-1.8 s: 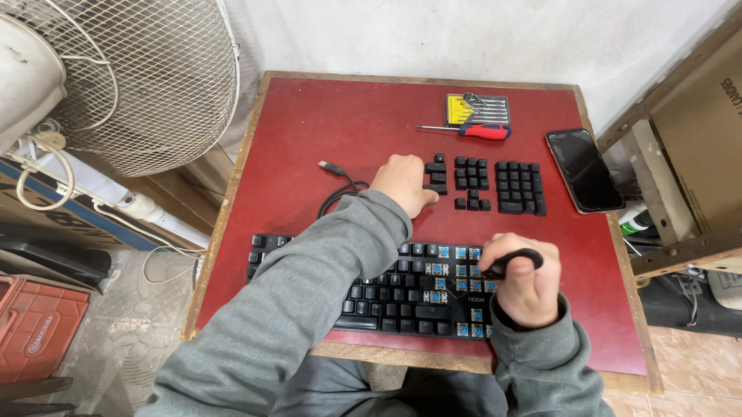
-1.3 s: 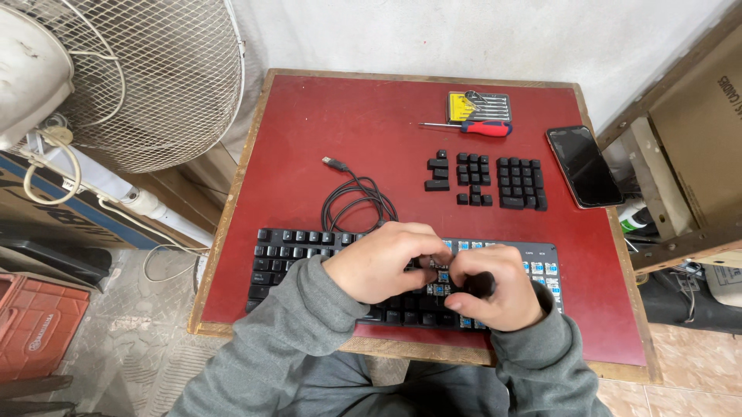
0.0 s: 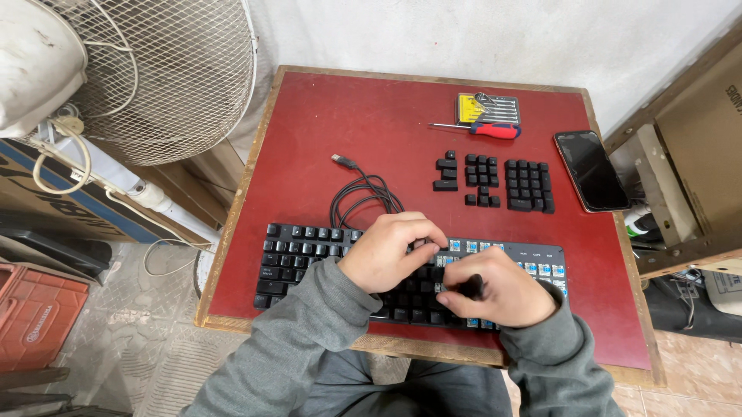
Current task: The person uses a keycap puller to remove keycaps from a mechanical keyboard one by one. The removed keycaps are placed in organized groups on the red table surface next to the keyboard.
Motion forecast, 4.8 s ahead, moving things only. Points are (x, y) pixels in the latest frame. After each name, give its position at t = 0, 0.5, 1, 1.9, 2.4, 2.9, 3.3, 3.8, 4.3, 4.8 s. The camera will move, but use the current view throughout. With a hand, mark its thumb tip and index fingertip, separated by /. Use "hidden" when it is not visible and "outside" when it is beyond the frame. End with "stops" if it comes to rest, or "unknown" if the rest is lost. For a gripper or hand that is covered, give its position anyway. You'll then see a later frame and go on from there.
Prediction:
wire keycap puller with black handle: (466, 286) (462, 277) (491, 264) (483, 236) (498, 239) (506, 241) (490, 248) (489, 261) (522, 249) (522, 250)
long black keycap: hidden hidden (435, 280) (424, 234) (455, 254) (439, 241) (449, 244) (446, 258) (477, 235) (478, 236)
left hand: (436, 244)/(443, 246) (428, 273)/(434, 274) (449, 301)/(448, 275) (432, 233)/(433, 224) (460, 260)/(452, 245) (447, 247)/(444, 229) (456, 264)/(447, 228) (437, 259)/(441, 247) (448, 306)/(441, 305) (448, 304)/(433, 307)
right hand: (438, 295)/(454, 299) (443, 279)/(449, 283) (480, 251)/(476, 268) (491, 220)/(478, 229) (500, 212)/(483, 235) (507, 215)/(492, 242) (468, 242)/(453, 230) (465, 249)/(452, 246) (499, 236)/(487, 230) (500, 235)/(488, 230)

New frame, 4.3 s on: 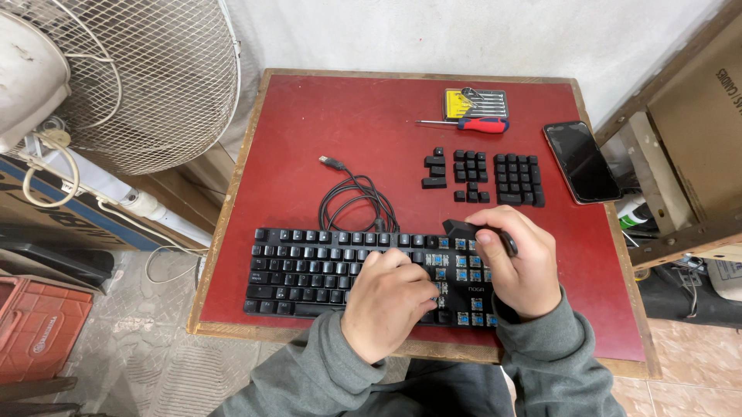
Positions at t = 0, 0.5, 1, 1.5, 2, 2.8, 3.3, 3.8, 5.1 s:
wire keycap puller with black handle: (506, 241) (506, 242) (508, 241) (510, 241) (507, 243) (493, 234) (538, 219) stops
long black keycap: (460, 229) (461, 229) (462, 229) (468, 229) (464, 229) (450, 223) (431, 196) (433, 194) (439, 191)
left hand: (438, 302)/(430, 301) (438, 299)/(424, 303) (442, 297)/(431, 305) (433, 301)/(429, 301) (436, 296)/(426, 307) (436, 231)/(436, 221) (417, 198)/(417, 187) (422, 198)/(419, 181) (434, 193)/(424, 180)
right hand: (482, 229)/(472, 223) (483, 228)/(472, 223) (485, 229)/(474, 224) (490, 227)/(479, 223) (486, 229)/(476, 223) (464, 223)/(462, 213) (518, 198)/(514, 183) (519, 197)/(513, 185) (523, 199)/(514, 189)

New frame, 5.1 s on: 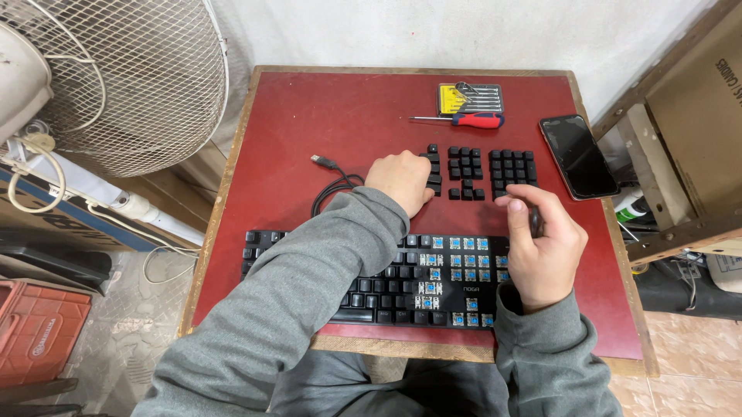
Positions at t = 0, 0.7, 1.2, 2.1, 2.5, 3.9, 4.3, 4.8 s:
wire keycap puller with black handle: (534, 219) (618, 249) (601, 248) (592, 248) (593, 248) (662, 269) (572, 264) (472, 302)
left hand: (428, 192)/(418, 178) (430, 192)/(415, 185) (431, 188)/(417, 184) (457, 196)/(464, 184) (464, 187)/(473, 193) (452, 196)/(452, 191) (437, 210)/(432, 201) (436, 333)/(426, 308)
right hand: (517, 197)/(507, 188) (670, 232)/(632, 228) (647, 226)/(611, 227) (636, 222)/(602, 223) (636, 222)/(599, 224) (741, 261)/(687, 255) (648, 268)/(582, 240) (478, 288)/(464, 291)

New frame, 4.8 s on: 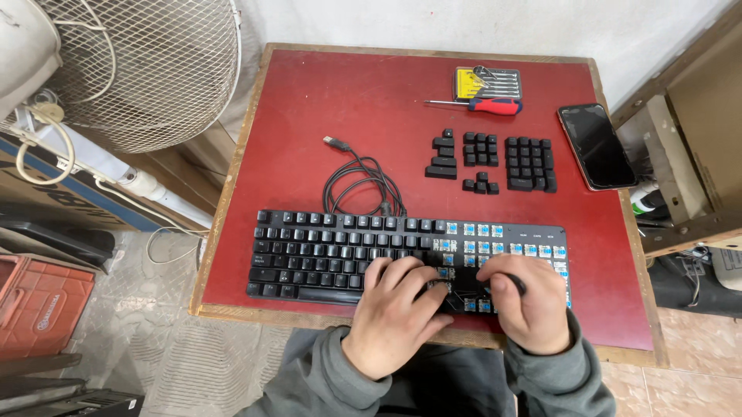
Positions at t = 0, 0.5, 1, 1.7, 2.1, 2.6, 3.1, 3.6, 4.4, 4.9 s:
wire keycap puller with black handle: (492, 287) (485, 308) (482, 312) (524, 297) (508, 232) (505, 215) (552, 211) (597, 195) (593, 202) (594, 204)
small black keycap: hidden hidden hidden (459, 293) (464, 210) (457, 198) (452, 188) (448, 179) (445, 189) (454, 187)
left hand: (451, 318)/(443, 292) (454, 316)/(449, 295) (454, 314)/(449, 300) (460, 297)/(462, 285) (464, 214)/(482, 198) (457, 197)/(468, 197) (488, 201)/(475, 205) (457, 188)/(458, 185) (441, 190)/(435, 188) (446, 187)/(444, 187)
right hand: (499, 273)/(482, 277) (484, 292)/(479, 298) (480, 298)/(473, 305) (573, 282)/(540, 284) (522, 225)/(518, 216) (522, 207)/(518, 206) (596, 202)/(578, 200) (644, 192)/(622, 192) (647, 193)/(621, 196) (648, 197)/(622, 197)

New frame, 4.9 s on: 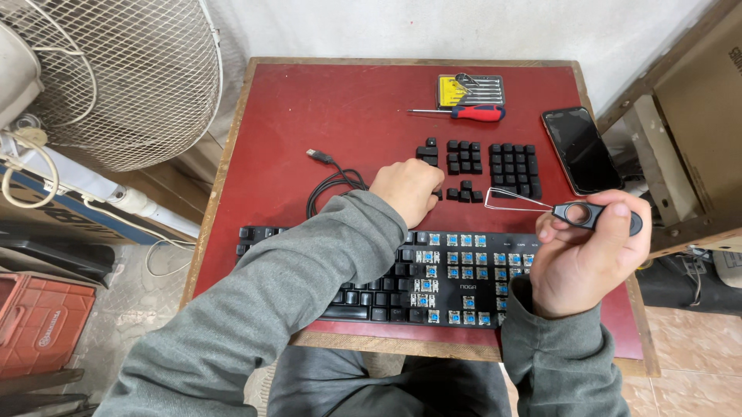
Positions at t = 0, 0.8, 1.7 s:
wire keycap puller with black handle: (568, 213) (571, 213) (545, 224)
left hand: (429, 195)/(427, 195) (464, 201)/(445, 190) (472, 202)/(439, 201)
right hand: (620, 206)/(595, 205) (625, 208)/(598, 207) (593, 206)/(570, 214)

